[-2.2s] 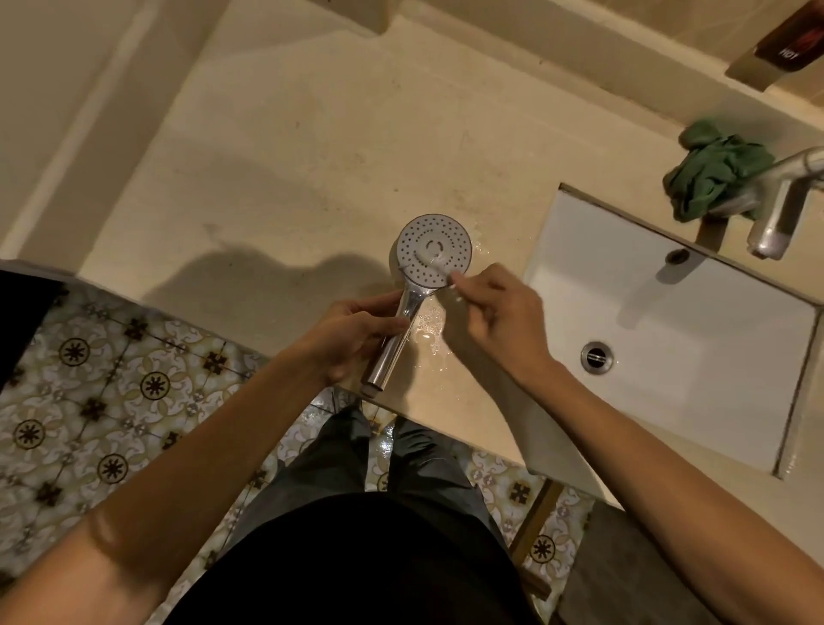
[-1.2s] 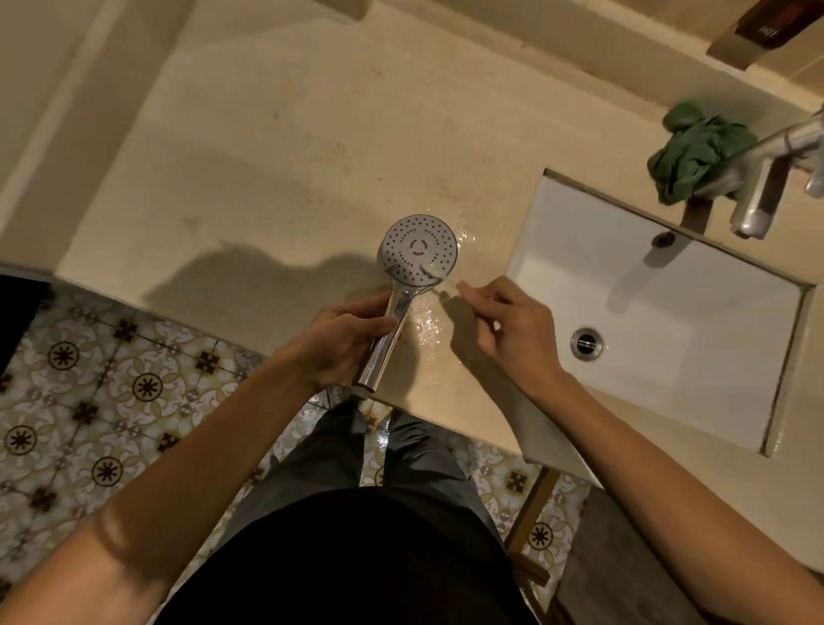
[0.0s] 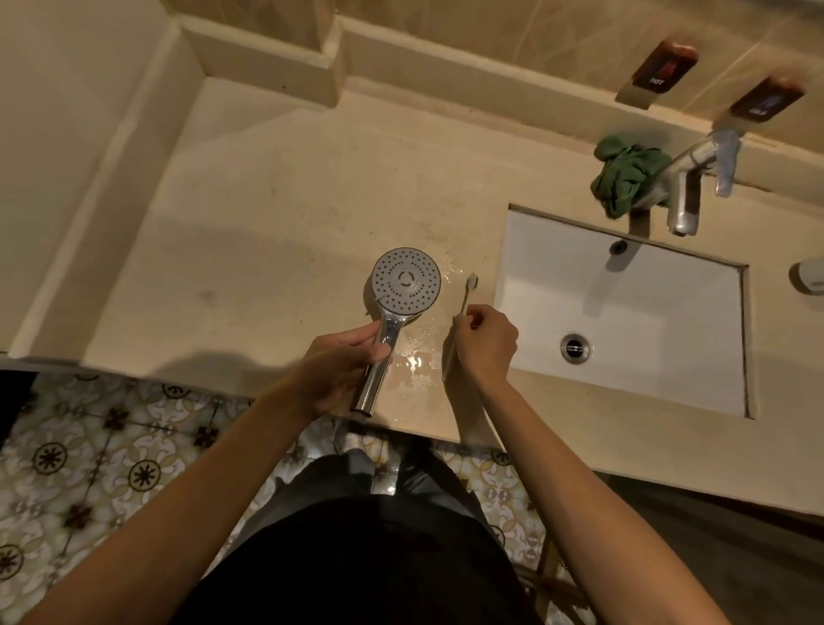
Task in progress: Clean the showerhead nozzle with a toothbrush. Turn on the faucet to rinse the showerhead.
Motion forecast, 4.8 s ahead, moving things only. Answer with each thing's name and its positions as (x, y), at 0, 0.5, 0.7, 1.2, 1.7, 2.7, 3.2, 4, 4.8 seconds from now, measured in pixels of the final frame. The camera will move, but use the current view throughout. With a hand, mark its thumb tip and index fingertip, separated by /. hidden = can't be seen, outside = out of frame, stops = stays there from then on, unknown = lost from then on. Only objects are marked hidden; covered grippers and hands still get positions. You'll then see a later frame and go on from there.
chrome handheld showerhead: (399, 305) (410, 311) (418, 310) (489, 322) (613, 323) (648, 291) (631, 300) (624, 281) (624, 300)
thin toothbrush: (463, 307) (462, 309) (463, 310) (458, 320) (454, 330) stops
left hand: (386, 352)/(395, 332) (393, 354)/(397, 332) (399, 348)/(404, 328) (462, 369)/(467, 340) (612, 370)/(599, 341) (658, 329)/(640, 319) (635, 348)/(628, 326) (632, 327)/(632, 302) (633, 338)/(623, 327)
right hand: (469, 315)/(458, 320) (461, 316)/(461, 322) (471, 313)/(463, 310) (474, 343)/(469, 343) (605, 344)/(595, 343) (751, 167)/(747, 160) (745, 170)/(740, 163) (746, 169)/(747, 155) (745, 171)/(744, 157)

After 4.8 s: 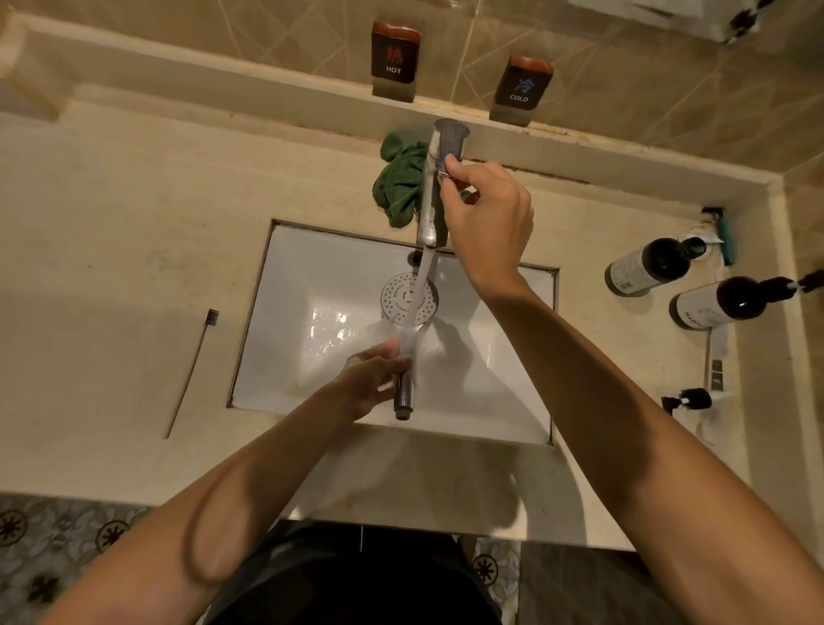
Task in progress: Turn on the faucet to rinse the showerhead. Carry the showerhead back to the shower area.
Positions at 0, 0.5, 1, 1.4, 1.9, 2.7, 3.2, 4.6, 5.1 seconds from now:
chrome handheld showerhead: (408, 320) (404, 336) (402, 342) (404, 338) (401, 341) (420, 349) (432, 355) (531, 471) outside
left hand: (412, 364)/(414, 349) (405, 375)/(408, 362) (406, 376)/(407, 366) (410, 372)/(410, 363) (404, 377)/(404, 373) (428, 392)/(431, 385) (426, 392)/(423, 391) (473, 515)/(486, 491) outside
right hand: (447, 172)/(452, 156) (448, 172)/(450, 160) (451, 175)/(451, 158) (446, 214)/(444, 186) (444, 243)/(451, 201) (417, 360)/(414, 372) (420, 367)/(423, 375) (504, 485)/(494, 474) outside

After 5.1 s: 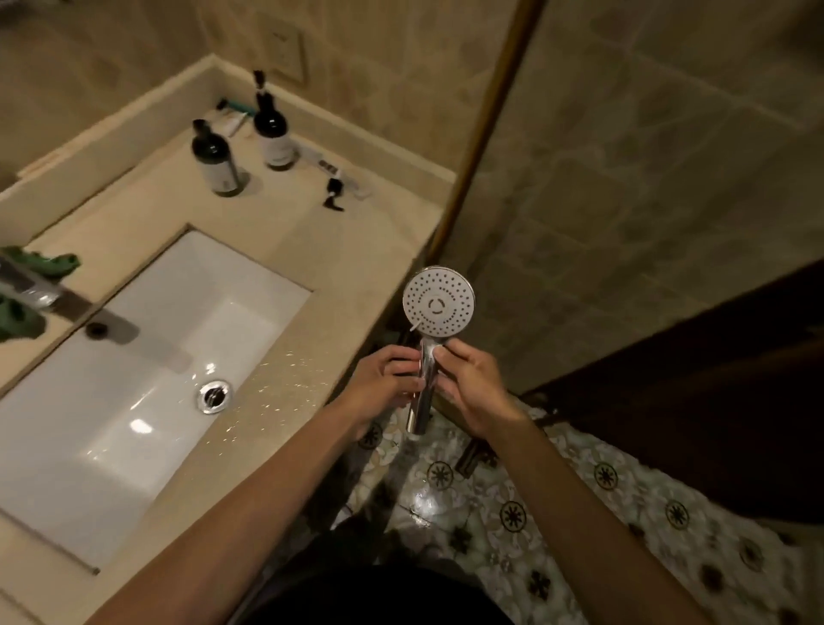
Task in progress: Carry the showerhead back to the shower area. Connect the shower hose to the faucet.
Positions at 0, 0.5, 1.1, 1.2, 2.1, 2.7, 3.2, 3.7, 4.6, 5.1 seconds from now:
chrome handheld showerhead: (434, 327) (709, 450) outside outside outside hidden hidden hidden hidden hidden
left hand: (426, 386)/(422, 361) (664, 503)/(670, 469) outside outside outside unknown
right hand: (434, 352)/(422, 344) (691, 473)/(689, 462) outside outside outside unknown

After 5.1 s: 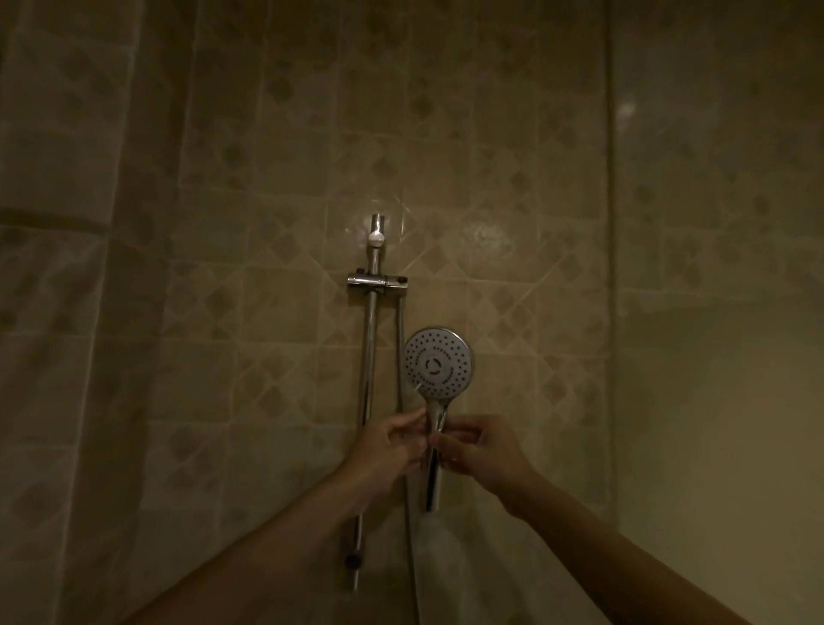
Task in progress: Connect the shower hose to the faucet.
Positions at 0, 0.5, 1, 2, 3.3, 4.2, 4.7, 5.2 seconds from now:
chrome handheld showerhead: (438, 390) (450, 320) (466, 297) (496, 299) (511, 316) (416, 420) (393, 467) (380, 468)
metal shower hose: (409, 515) (409, 515) (426, 397) (451, 381) (465, 392) outside outside outside
left hand: (426, 443)/(423, 410) (443, 347)/(443, 337) (422, 313)/(406, 308) (417, 292)/(418, 294) (442, 304)/(447, 308) (360, 522)/(369, 533) outside/(355, 623) (350, 623)/outside
right hand: (432, 439)/(426, 435) (446, 356)/(443, 354) (462, 331)/(461, 328) (498, 332)/(489, 331) (509, 349)/(501, 345) (409, 461)/(401, 465) (381, 515)/(369, 508) (369, 523)/(366, 519)

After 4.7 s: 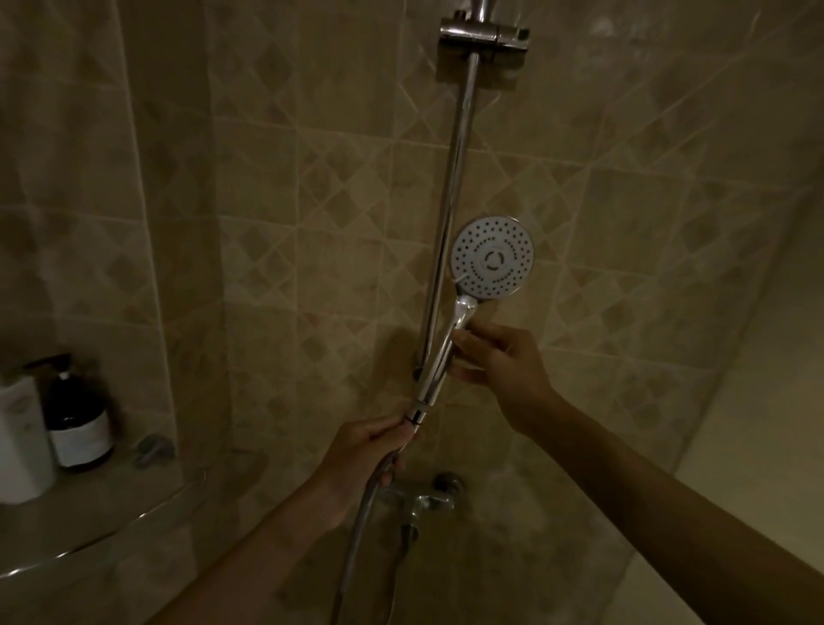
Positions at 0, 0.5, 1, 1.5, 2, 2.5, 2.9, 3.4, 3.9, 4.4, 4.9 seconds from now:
chrome handheld showerhead: (479, 289) (466, 285) (455, 265) (430, 256) (463, 244) (468, 244) (429, 239) (419, 235) (467, 247) (464, 259) (461, 255)
metal shower hose: (360, 519) (383, 520) (380, 507) (389, 495) (395, 488) (378, 480) (398, 481) (413, 486) (406, 476) (424, 481) (434, 483)
left hand: (414, 428)/(423, 426) (421, 427)/(428, 436) (414, 418)/(415, 400) (415, 408)/(415, 398) (425, 397)/(423, 380) (419, 387)/(415, 370) (424, 392)/(422, 377) (429, 396)/(428, 378) (431, 396)/(429, 375) (449, 401)/(448, 380) (453, 402)/(454, 389)
right hand: (459, 336)/(446, 328) (448, 341)/(444, 337) (423, 327)/(441, 321) (389, 334)/(422, 333) (406, 323)/(430, 328) (417, 342)/(437, 341) (422, 337)/(410, 311) (423, 335)/(425, 295) (426, 340)/(424, 324) (431, 368)/(442, 333) (429, 364)/(445, 344)

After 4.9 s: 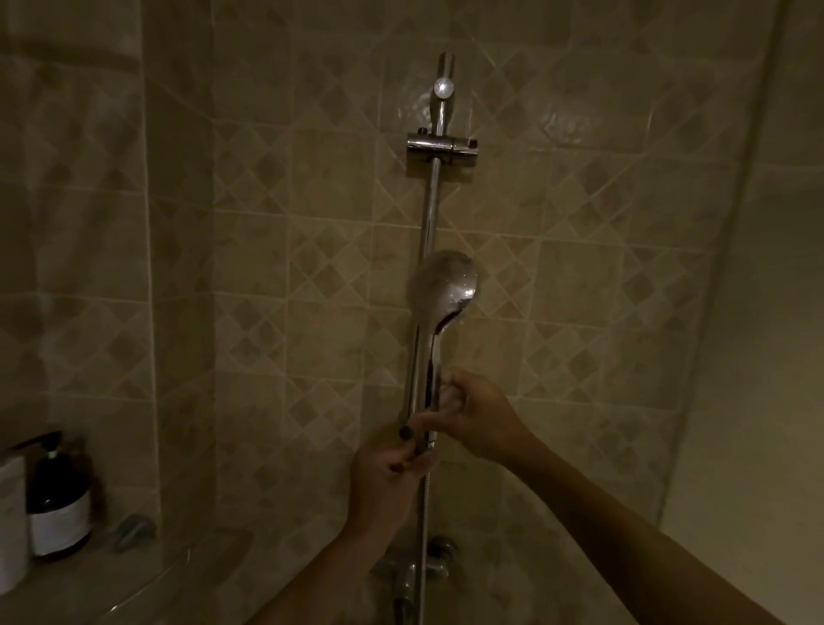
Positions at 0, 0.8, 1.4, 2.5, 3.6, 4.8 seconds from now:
chrome handheld showerhead: (435, 320) (465, 325) (440, 316) (456, 329) (473, 387) (535, 607)
metal shower hose: (424, 536) (405, 547) (422, 545) (412, 553) outside outside
left hand: (437, 455)/(436, 441) (440, 446)/(440, 431) (438, 443)/(439, 435) (441, 456)/(438, 437) (447, 515)/(444, 499) outside
right hand: (413, 418)/(426, 399) (428, 413)/(424, 392) (411, 397)/(431, 394) (434, 421)/(423, 394) (439, 471)/(437, 453) outside

